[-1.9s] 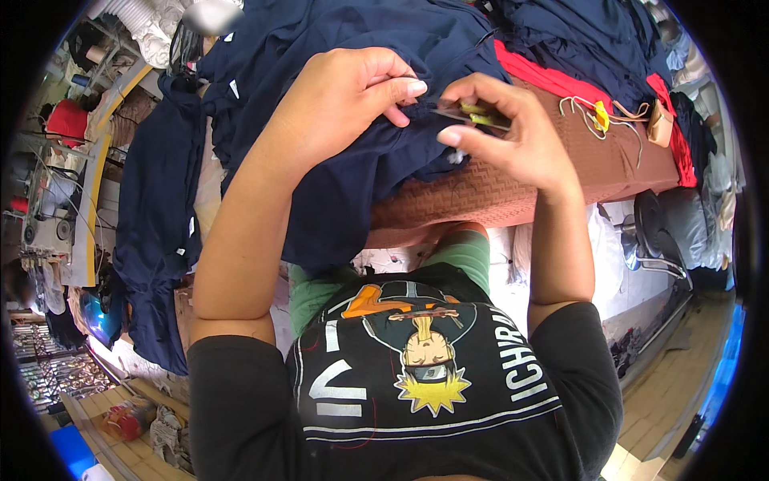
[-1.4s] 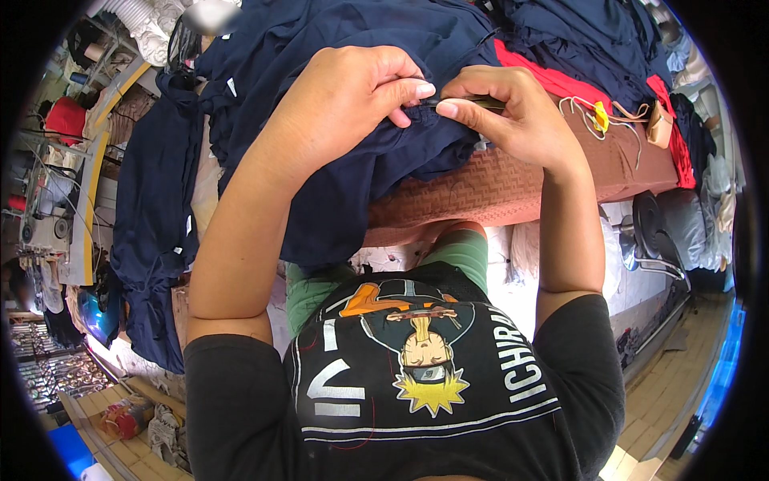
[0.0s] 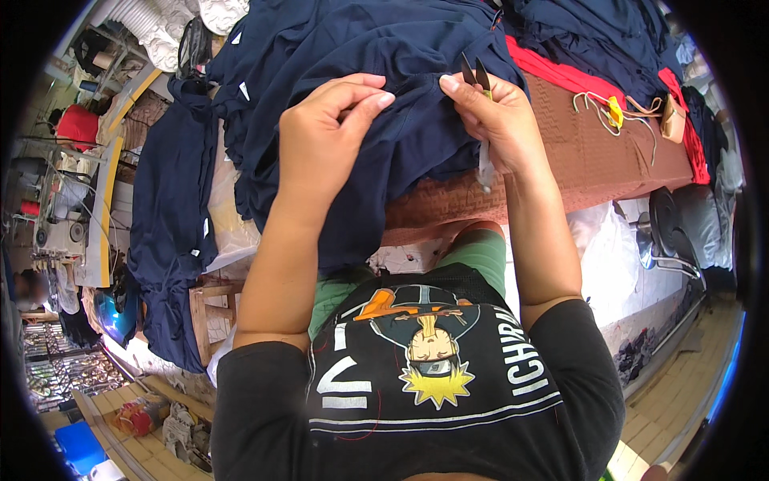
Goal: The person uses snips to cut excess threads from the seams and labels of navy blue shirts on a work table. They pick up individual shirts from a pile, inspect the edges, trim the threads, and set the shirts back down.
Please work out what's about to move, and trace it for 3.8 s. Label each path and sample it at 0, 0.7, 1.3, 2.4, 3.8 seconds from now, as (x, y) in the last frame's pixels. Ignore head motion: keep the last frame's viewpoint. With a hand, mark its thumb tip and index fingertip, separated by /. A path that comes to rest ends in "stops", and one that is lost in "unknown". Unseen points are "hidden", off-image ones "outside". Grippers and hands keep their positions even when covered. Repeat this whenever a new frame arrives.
thread snips: (481, 82) (481, 86) (476, 94) (472, 99) (453, 114)
left hand: (386, 102)/(382, 96) (392, 116)/(379, 82) (406, 73)/(400, 68) (344, 146)/(326, 141) (398, 90)/(395, 88)
right hand: (442, 78)/(450, 97) (446, 79)/(449, 101) (447, 90)/(451, 92) (443, 107)/(452, 92) (430, 119)/(440, 119)

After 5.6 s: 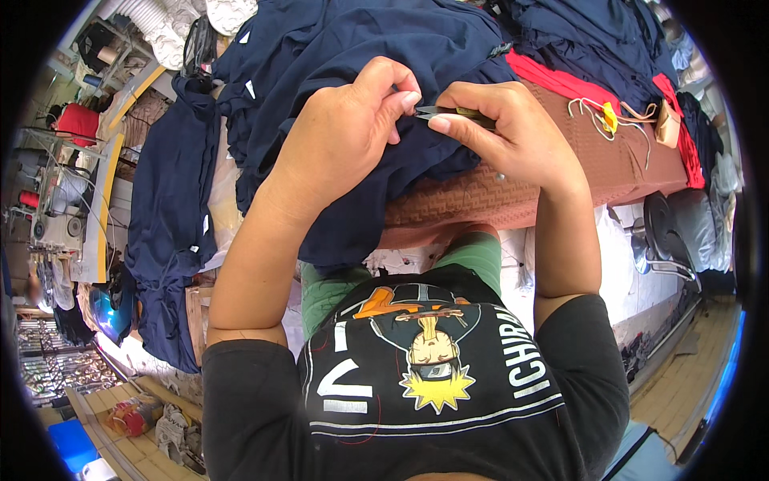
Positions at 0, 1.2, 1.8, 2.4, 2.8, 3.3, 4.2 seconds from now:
thread snips: (457, 114) (467, 98) (549, 144) (478, 75) outside outside (485, 17)
navy blue shirt: (384, 166) (371, 175) (371, 175) (353, 127) (347, 82) (358, 87) (371, 127)
left hand: (412, 97)/(405, 91) (413, 99)/(398, 98) (169, 218)/(201, 195) (310, 61)/(282, 0) outside (349, 13)/outside (384, 6)/(406, 11)
right hand: (433, 125)/(449, 117) (447, 109)/(463, 107) (522, 139)/(521, 133) (440, 71)/(435, 46) outside outside (420, 19)/outside

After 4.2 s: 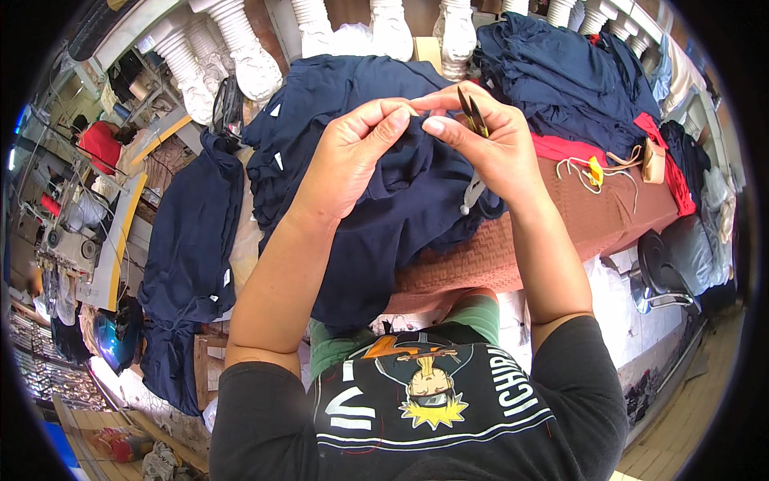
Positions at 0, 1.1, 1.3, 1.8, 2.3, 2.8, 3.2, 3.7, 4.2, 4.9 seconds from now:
thread snips: (475, 118) (462, 175) (456, 173) (508, 44) (335, 318) (356, 334) (326, 368) (418, 326) (502, 277) outside
navy blue shirt: (390, 210) (393, 217) (394, 217) (415, 197) (391, 192) (391, 192) (391, 192) (391, 192) (391, 192) (362, 130)
left hand: (400, 111)/(416, 112) (393, 171)/(400, 150) (394, 173)/(404, 152) (417, 147)/(426, 119) (361, 78)/(354, 63) (340, 79)/(337, 70) (297, 97)/(296, 88) outside outside (214, 44)/(232, 25)
right hand: (427, 122)/(423, 102) (451, 190)/(446, 160) (454, 184)/(451, 159) (475, 46)/(468, 35) (305, 348)/(267, 320) (365, 353)/(335, 343) (318, 396)/(287, 388) (576, 467)/(545, 480) (495, 278)/(454, 275) (458, 3)/(476, 1)

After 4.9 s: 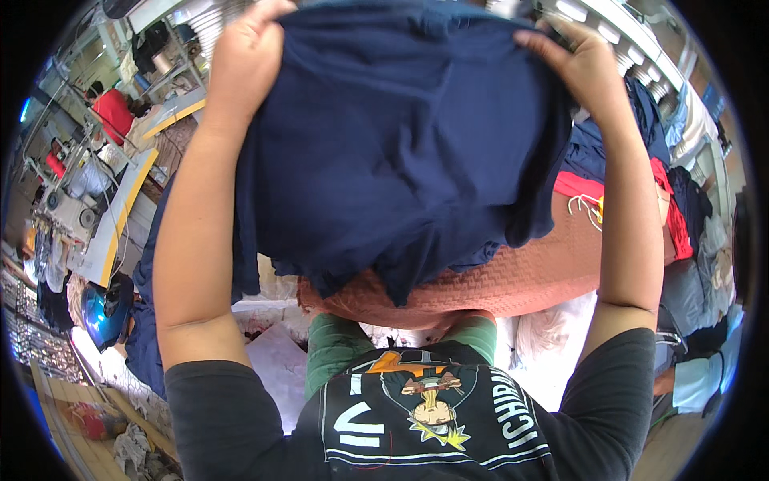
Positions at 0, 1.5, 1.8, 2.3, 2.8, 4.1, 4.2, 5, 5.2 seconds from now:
thread snips: (550, 30) (514, 202) (497, 188) (523, 218) (504, 226) (501, 220) (502, 219) (509, 212) (487, 211)
navy blue shirt: (402, 144) (441, 236) (433, 237) (438, 253) (438, 247) (426, 247) (426, 246) (433, 256) (437, 252)
left hand: (272, 25)/(293, 9) (465, 203)/(468, 192) (437, 211)/(430, 226) (452, 236)/(471, 203) (460, 220)/(467, 208) (460, 203)/(457, 201) (460, 203)/(458, 201) (452, 240)/(457, 217) (448, 233)/(455, 212)
right hand: (523, 40)/(536, 41) (482, 188)/(484, 180) (473, 186)/(473, 176) (487, 221)/(488, 211) (474, 223)/(483, 215) (481, 225)/(488, 215) (484, 223)/(491, 214) (497, 219)/(499, 208) (476, 220)/(477, 209)

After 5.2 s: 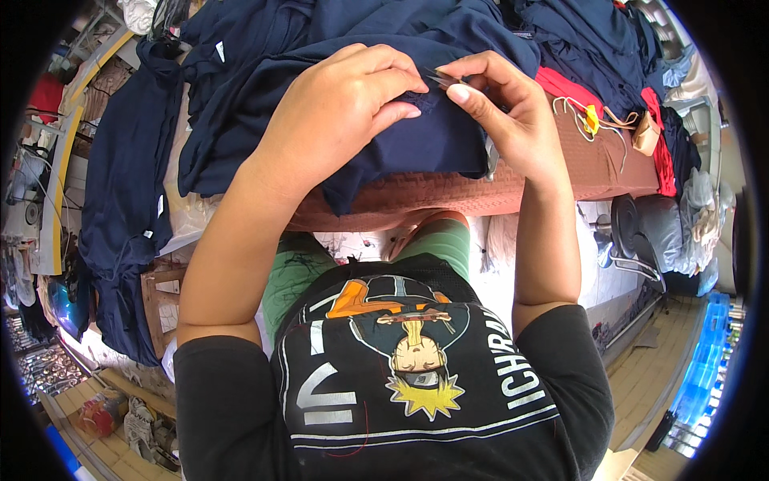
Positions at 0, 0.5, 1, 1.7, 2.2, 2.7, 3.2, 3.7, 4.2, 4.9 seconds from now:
thread snips: (463, 84) (468, 89) (458, 101) (458, 132) (447, 117) (449, 120) (471, 95) (501, 73) (463, 108) (434, 130)
navy blue shirt: (390, 138) (389, 135) (388, 136) (378, 136) (373, 131) (379, 134) (384, 135) (374, 130) (367, 144) (349, 113)
left hand: (405, 113)/(415, 83) (397, 84)/(401, 76) (396, 82)/(400, 74) (386, 97)/(400, 71) (376, 89)/(376, 85) (404, 68)/(403, 74) (407, 73)/(405, 73) (287, 39)/(344, 89) (381, 103)/(377, 68) (358, 148)/(363, 134)
right hand: (446, 94)/(447, 81) (448, 97)/(448, 84) (438, 112)/(441, 92) (416, 137)/(428, 115) (413, 112)/(432, 92) (424, 126)/(434, 107) (440, 98)/(457, 85) (475, 78)/(480, 62) (431, 123)/(437, 91) (417, 141)/(419, 115)

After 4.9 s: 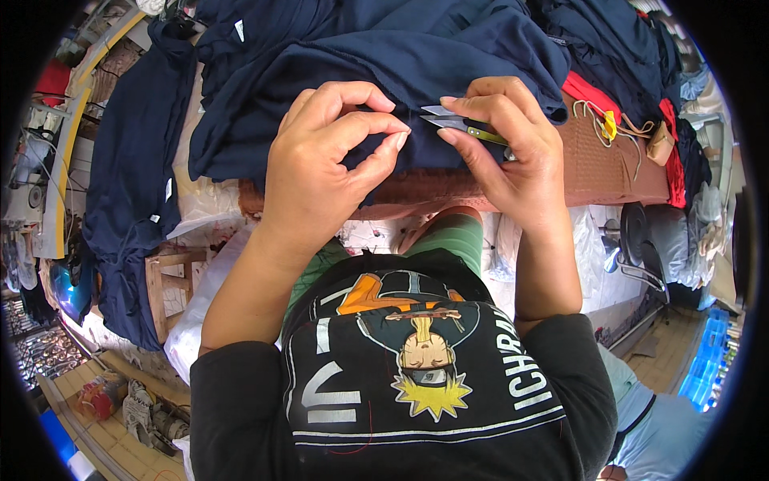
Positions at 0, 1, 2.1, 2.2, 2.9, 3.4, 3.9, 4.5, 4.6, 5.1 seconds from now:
thread snips: (469, 126) (516, 95) (480, 53) (479, 53) (623, 92) (546, 53) outside (485, 98) (607, 139) (649, 284)
navy blue shirt: (384, 102) (400, 120) (388, 94) (388, 95) (504, 189) (449, 90) (414, 92) (402, 114) (391, 108) (413, 118)
left hand: (388, 139)/(394, 125) (355, 199)/(345, 201) outside outside unknown
right hand: (449, 136)/(455, 110) (485, 104)/(499, 78) (462, 53)/(468, 39) (459, 51)/(466, 38) (594, 92)/(607, 66) (497, 35)/(499, 20) outside (446, 81)/(434, 55) (511, 124)/(511, 97) (636, 318)/(619, 268)

